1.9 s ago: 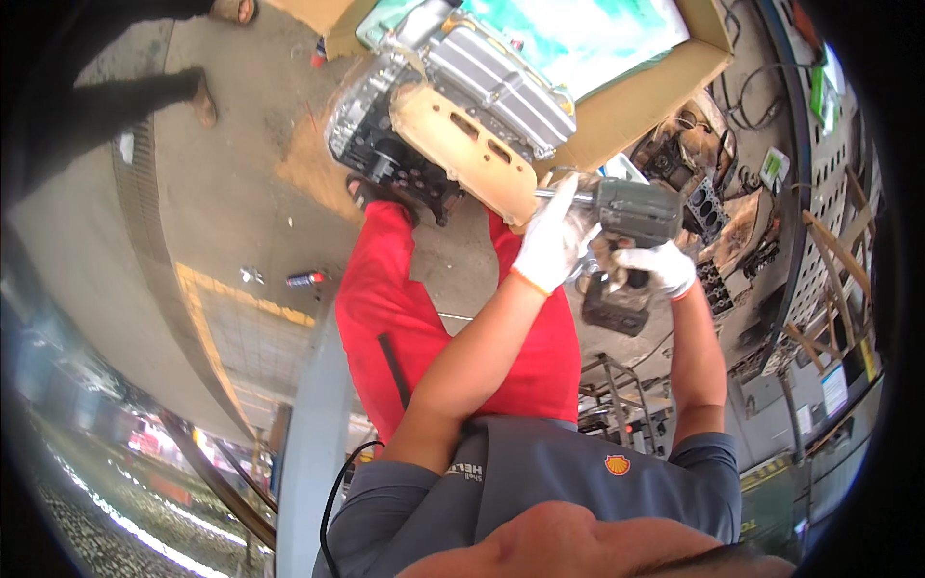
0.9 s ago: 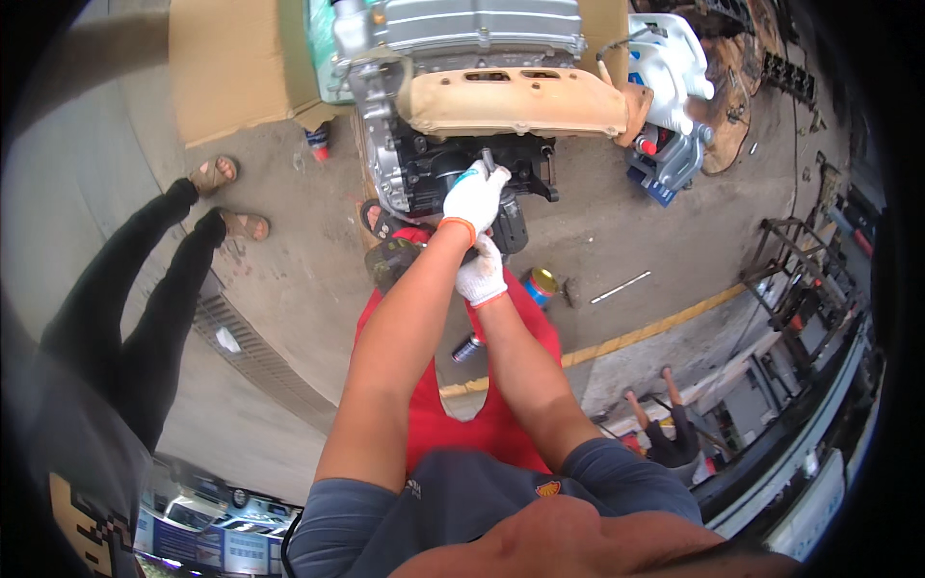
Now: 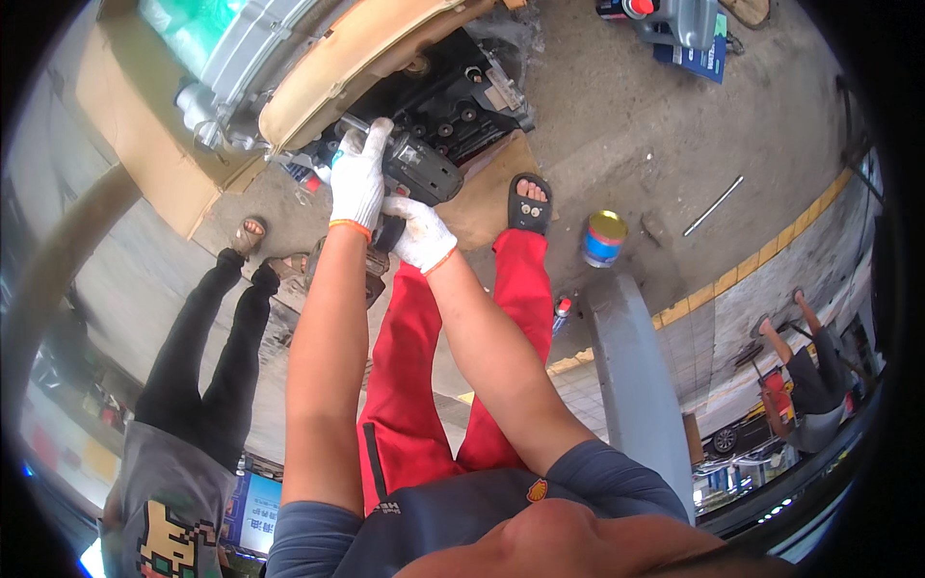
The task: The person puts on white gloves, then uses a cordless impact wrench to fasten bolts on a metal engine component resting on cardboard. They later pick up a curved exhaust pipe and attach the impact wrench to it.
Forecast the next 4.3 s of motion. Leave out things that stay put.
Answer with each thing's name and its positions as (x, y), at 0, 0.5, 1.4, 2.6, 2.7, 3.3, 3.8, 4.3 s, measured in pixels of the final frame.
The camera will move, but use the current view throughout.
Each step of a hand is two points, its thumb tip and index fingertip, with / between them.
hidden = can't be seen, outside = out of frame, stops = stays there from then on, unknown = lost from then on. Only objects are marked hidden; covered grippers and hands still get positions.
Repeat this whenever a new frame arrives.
cordless impact wrench: (410, 181) (407, 178) (400, 182) (419, 188) (425, 189) (452, 152) (461, 141) (457, 143)
left hand: (384, 119)/(374, 128) (382, 121)/(372, 126) (380, 118)/(368, 123) (404, 124)/(398, 130) (413, 125)/(408, 130) (450, 88)/(441, 97) (453, 83)/(445, 85) (453, 80)/(443, 87)
right hand: (384, 199)/(370, 193) (374, 198)/(371, 191) (371, 198)/(367, 195) (388, 198)/(383, 188) (396, 199)/(392, 187) (422, 168)/(407, 152) (434, 167)/(425, 154) (424, 170)/(413, 159)

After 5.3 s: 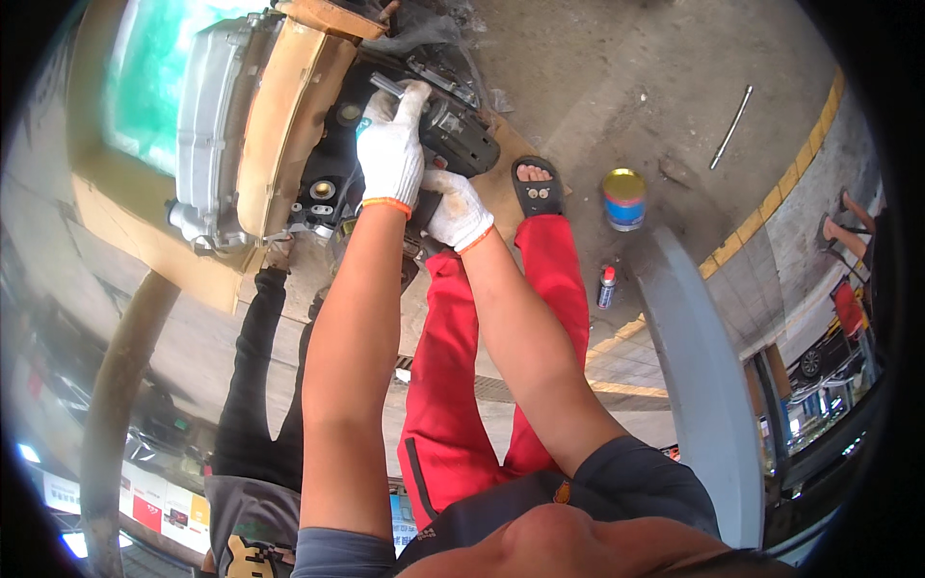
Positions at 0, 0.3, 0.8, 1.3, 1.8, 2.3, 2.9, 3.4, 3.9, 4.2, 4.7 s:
cordless impact wrench: (448, 149) (438, 139) (450, 127) (447, 121) (448, 120) (441, 137) (443, 120) (449, 115) (482, 141) (614, 169) (689, 144)
left hand: (421, 86)/(418, 88) (413, 71)/(406, 79) (408, 65)/(406, 76) (410, 64)/(403, 72) (408, 63)/(397, 70) (400, 73)/(395, 75) (402, 55)/(382, 60) (404, 49)/(392, 58) (414, 96)/(374, 82) (346, 82)/(265, 57) (342, 88)/(266, 64)
right hand: (417, 171)/(405, 167) (406, 161)/(394, 156) (423, 148)/(411, 149) (415, 150)/(408, 143) (416, 150)/(404, 155) (410, 159)/(399, 163) (415, 152)/(401, 153) (421, 148)/(407, 152) (465, 155)/(449, 151) (609, 154)/(604, 147) (688, 130)/(690, 132)

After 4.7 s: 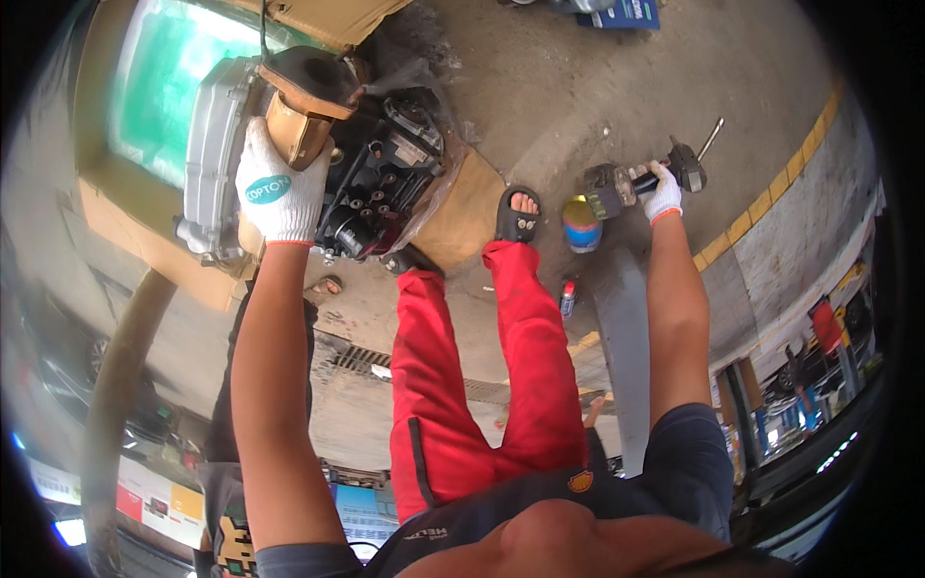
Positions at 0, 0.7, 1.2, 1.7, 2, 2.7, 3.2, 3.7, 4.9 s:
left hand: (327, 139)/(265, 117) (324, 140)/(268, 118) (368, 327)/(334, 294) (333, 389)/(326, 373) (330, 382)/(323, 352) (333, 381)/(313, 348) (466, 176)/(419, 94) outside unknown
right hand: (652, 163)/(653, 165) (607, 231)/(605, 221) (435, 496)/(448, 471) outside outside (641, 389)/(639, 380) (794, 334)/(779, 303) (722, 309)/(709, 306) unknown

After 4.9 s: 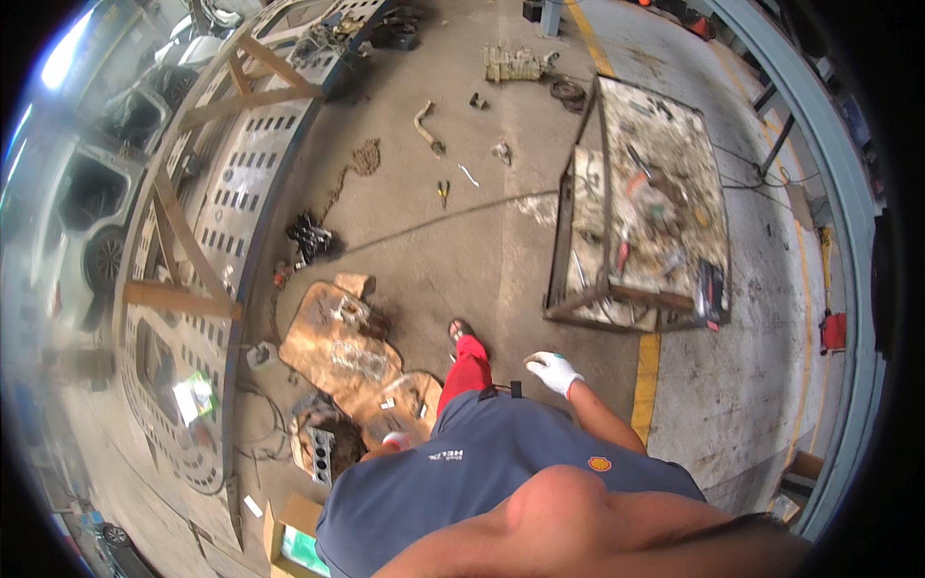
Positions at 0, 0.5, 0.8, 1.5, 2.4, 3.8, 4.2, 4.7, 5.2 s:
curved exhaust pipe: (423, 130) (423, 130) (423, 130) (423, 130) (405, 117) (262, 184) (259, 215) (353, 353) (441, 526)
left hand: (411, 427)/(406, 425) (372, 192)/(367, 194) (379, 250)/(378, 260) (378, 111)/(379, 123) (426, 127)/(431, 136) (390, 116)/(401, 135) (337, 151)/(340, 182) (392, 225)/(387, 249) (494, 400)/(531, 429)
right hand: (527, 359)/(527, 356) (491, 189)/(495, 195) (465, 135)/(474, 139) (446, 112)/(454, 116) (420, 123)/(427, 127) (288, 142)/(279, 156) (291, 167)/(292, 189) (388, 236)/(412, 297) (493, 403)/(488, 403)

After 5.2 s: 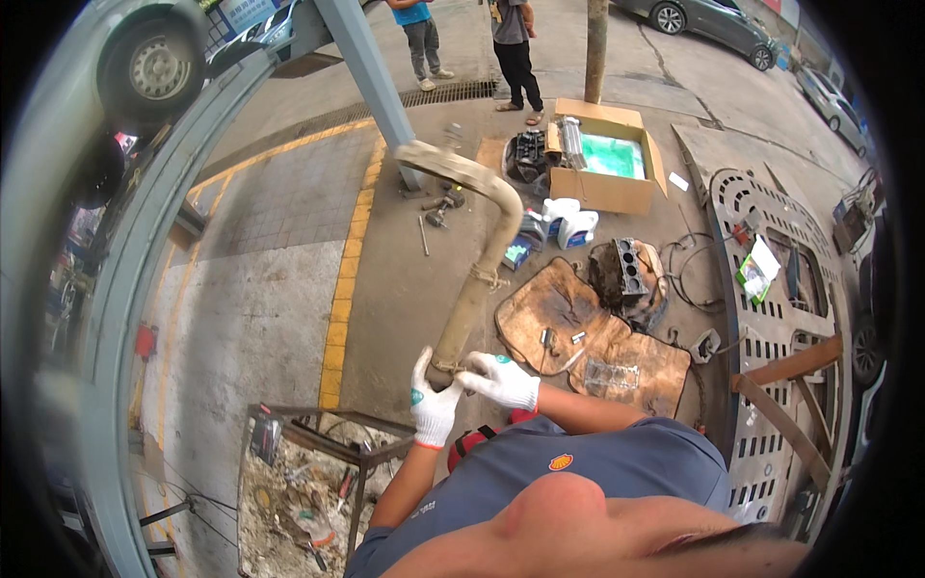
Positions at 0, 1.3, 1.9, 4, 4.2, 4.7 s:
curved exhaust pipe: (493, 257) hidden (333, 178) (367, 142) (352, 242) (372, 199)
left hand: (464, 378)/(429, 352) (365, 283)/(367, 290) (339, 284)/(341, 288) (343, 222)/(342, 228) (322, 266)/(323, 271) (340, 279)/(343, 290)
right hand: (461, 380)/(468, 377) (344, 111)/(344, 113) (381, 80)/(382, 81) (453, 193)/(463, 199) (453, 216)/(455, 214) (450, 225)/(450, 226)

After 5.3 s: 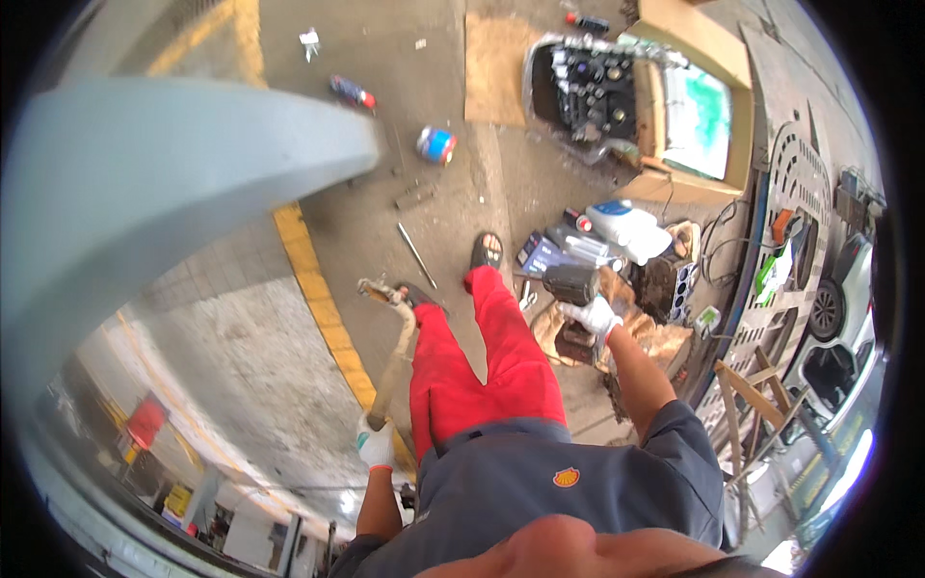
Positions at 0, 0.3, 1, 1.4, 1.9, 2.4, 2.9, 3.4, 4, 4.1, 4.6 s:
cordless impact wrench: (575, 296) (607, 314) outside (574, 557) (553, 525) (606, 438) (767, 135) (713, 16) hidden hidden hidden
curved exhaust pipe: (400, 351) (440, 268) hidden hidden hidden hidden hidden hidden hidden hidden hidden
left hand: (390, 424)/(371, 414) (411, 370)/(385, 349) (397, 512)/(232, 442) (363, 544)/(223, 455) (331, 518)/(258, 404) (418, 317)/(363, 127) outside unknown
right hand: (559, 309)/(562, 292) (585, 319)/(591, 293) (555, 552)/outside (520, 544)/(538, 528) (490, 515)/(510, 486) (534, 433)/(572, 379) (718, 159)/(712, 92) (659, 9)/outside unknown

